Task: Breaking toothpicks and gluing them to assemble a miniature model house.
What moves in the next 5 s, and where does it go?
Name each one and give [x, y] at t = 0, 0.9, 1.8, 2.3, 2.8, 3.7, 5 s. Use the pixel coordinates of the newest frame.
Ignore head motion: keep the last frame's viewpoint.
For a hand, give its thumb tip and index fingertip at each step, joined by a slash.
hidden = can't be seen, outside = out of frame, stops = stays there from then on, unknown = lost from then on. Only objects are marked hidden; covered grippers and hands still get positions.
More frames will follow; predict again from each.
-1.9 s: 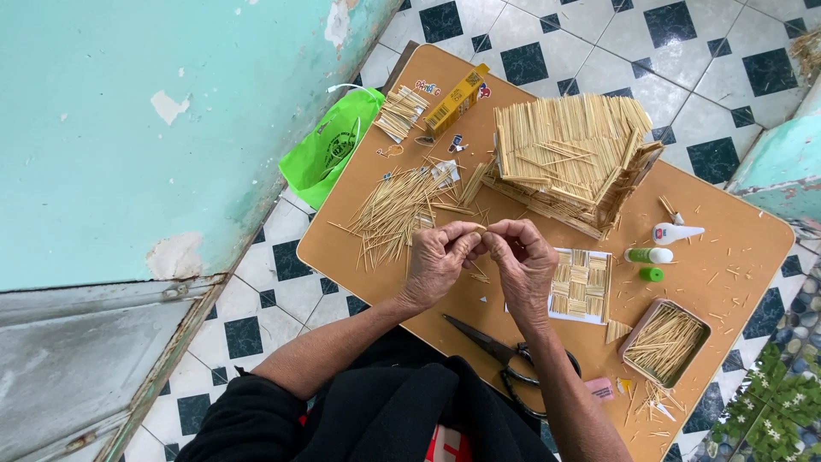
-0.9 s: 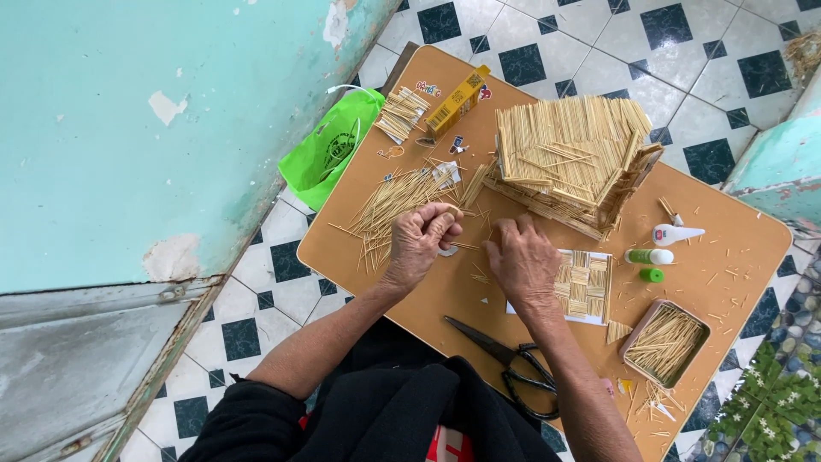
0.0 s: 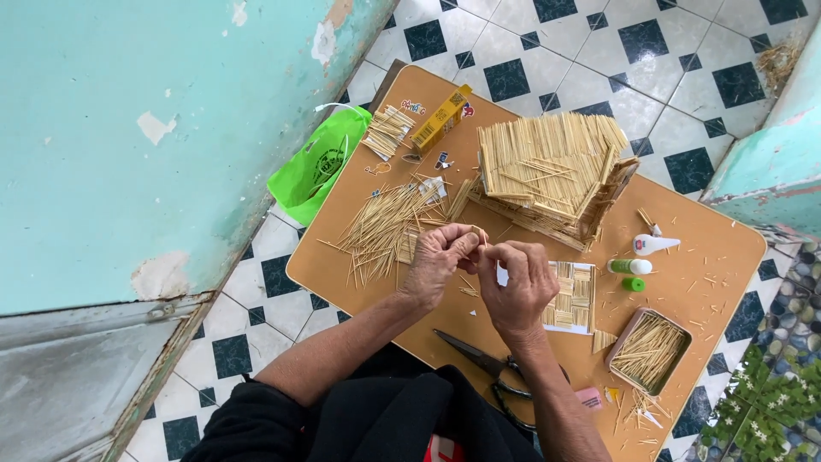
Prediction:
small bunch of short toothpick pieces: [478, 232] [477, 238] [479, 242] [478, 244] [448, 214] [443, 220] [461, 230]
left hand: [476, 235]/[483, 237] [477, 241]/[483, 242] [480, 247]/[487, 252] [478, 246]/[486, 248] [445, 216]/[456, 219] [439, 222]/[448, 225] [463, 229]/[470, 237]
right hand: [488, 243]/[489, 251] [486, 253]/[483, 255] [486, 244]/[487, 240] [487, 243]/[489, 242] [479, 237]/[481, 233] [475, 226]/[479, 225] [477, 248]/[478, 235]

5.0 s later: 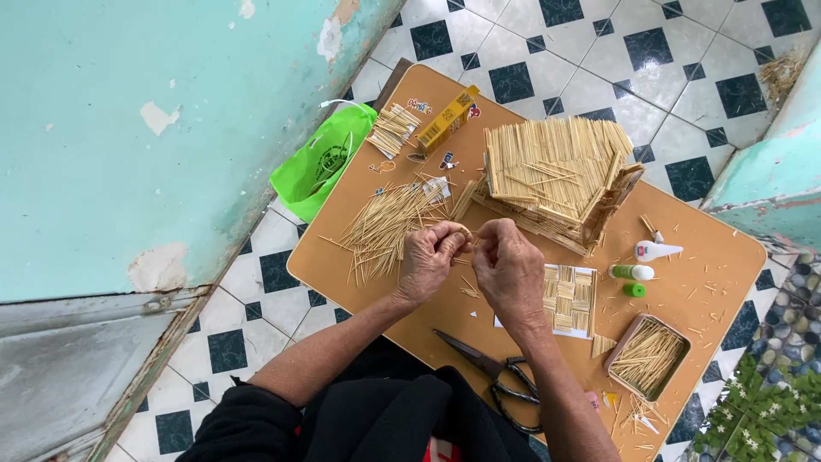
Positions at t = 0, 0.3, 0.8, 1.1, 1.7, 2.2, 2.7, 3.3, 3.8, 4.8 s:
small bunch of short toothpick pieces: [464, 232] [466, 236] [470, 239] [469, 239] [471, 237] [443, 216] [438, 221] [440, 221] [446, 219] [475, 241]
left hand: [466, 231]/[473, 239] [467, 232]/[475, 239] [473, 240]/[478, 247] [469, 238]/[476, 243] [474, 235]/[482, 241] [445, 216]/[455, 221] [438, 222]/[447, 225] [438, 222]/[447, 225] [442, 220]/[452, 225] [474, 241]/[481, 249]
right hand: [479, 250]/[481, 238] [481, 252]/[484, 231] [480, 249]/[486, 231] [477, 239]/[489, 236] [479, 239]/[482, 238] [490, 241]/[494, 235] [478, 228]/[476, 230] [473, 232]/[476, 232] [468, 230]/[468, 225] [482, 250]/[472, 258]

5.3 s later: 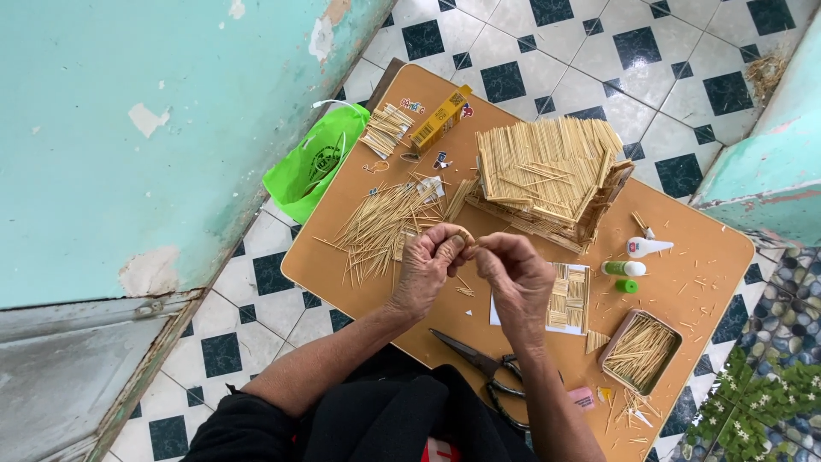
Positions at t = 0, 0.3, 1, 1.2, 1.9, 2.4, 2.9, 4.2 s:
small bunch of short toothpick pieces: [466, 239] [465, 239] [468, 245] [470, 246] [471, 243] [474, 245] [473, 247] [441, 233]
left hand: [463, 235]/[470, 243] [464, 241]/[471, 248] [472, 244]/[480, 250] [474, 246]/[480, 251] [474, 241]/[480, 247] [475, 242]/[484, 244] [473, 246]/[483, 249] [439, 232]/[447, 236]

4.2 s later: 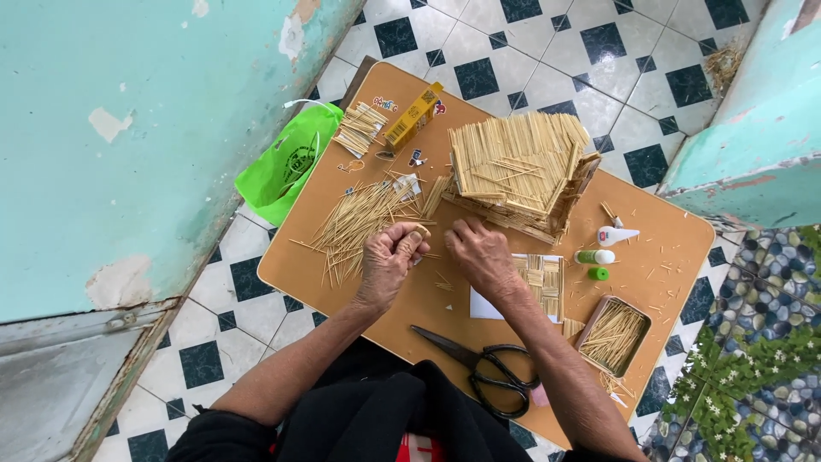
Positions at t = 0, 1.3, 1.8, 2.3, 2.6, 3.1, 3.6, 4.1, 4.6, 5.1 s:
small bunch of short toothpick pieces: [422, 231] [446, 236] [443, 233] [445, 239] [449, 241] [449, 243] [446, 239] [447, 239] [454, 241] [455, 242]
left hand: [420, 230]/[428, 234] [444, 231]/[453, 235] [438, 232]/[448, 237] [443, 240]/[450, 245] [446, 240]/[454, 245] [451, 241]/[458, 245] [448, 240]/[455, 243] [447, 237]/[455, 243] [454, 239]/[462, 246] [458, 238]/[464, 244]

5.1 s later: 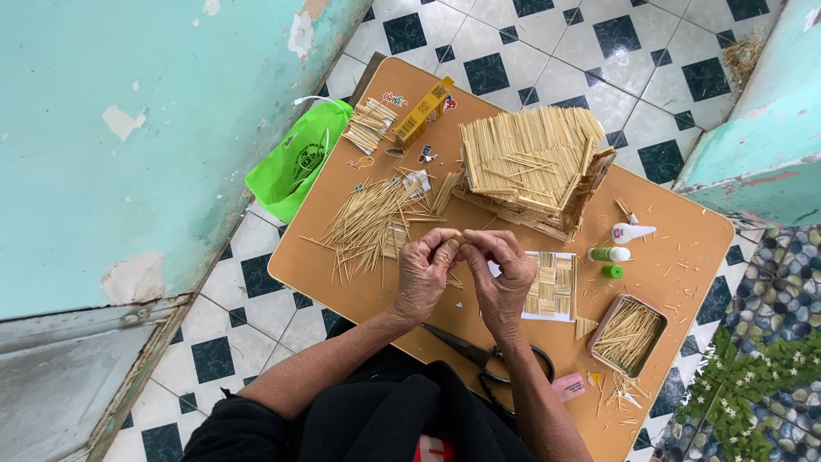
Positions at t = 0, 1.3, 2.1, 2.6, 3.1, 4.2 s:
small bunch of short toothpick pieces: [459, 239] [440, 223] [438, 227] stops
left hand: [462, 234]/[468, 241] [433, 222]/[441, 222] [434, 227]/[442, 228] stops
right hand: [461, 243]/[467, 231] [509, 232]/[505, 227] [495, 230]/[493, 234] [495, 233]/[494, 234] [494, 231]/[494, 235] [462, 241]/[467, 228]

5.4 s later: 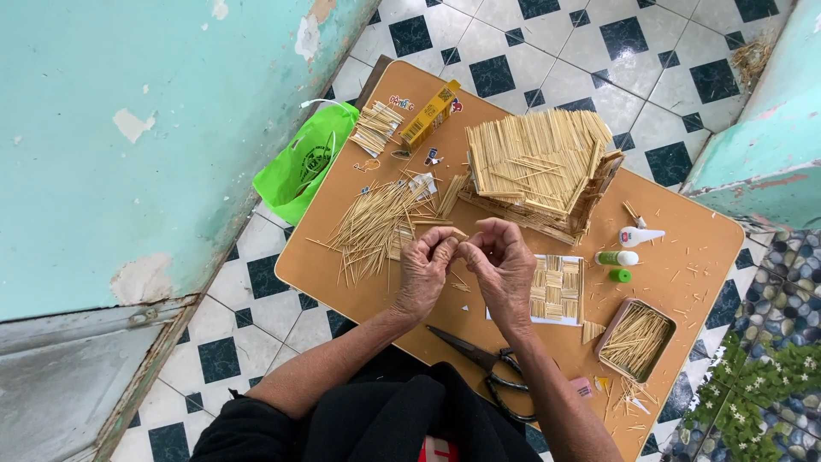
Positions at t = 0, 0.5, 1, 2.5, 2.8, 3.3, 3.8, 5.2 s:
left hand: [458, 234]/[465, 236] [459, 239]/[468, 241] [460, 240]/[467, 243] [467, 240]/[473, 247] [468, 240]/[475, 244] [466, 240]/[473, 240] [462, 237]/[449, 203] [474, 274]/[477, 271]
right hand: [462, 243]/[477, 228] [463, 242]/[475, 229] [466, 243]/[472, 238] [470, 251]/[475, 235] [471, 249]/[475, 233] [470, 253]/[479, 233] [473, 244]/[468, 227] [466, 256]/[462, 256]

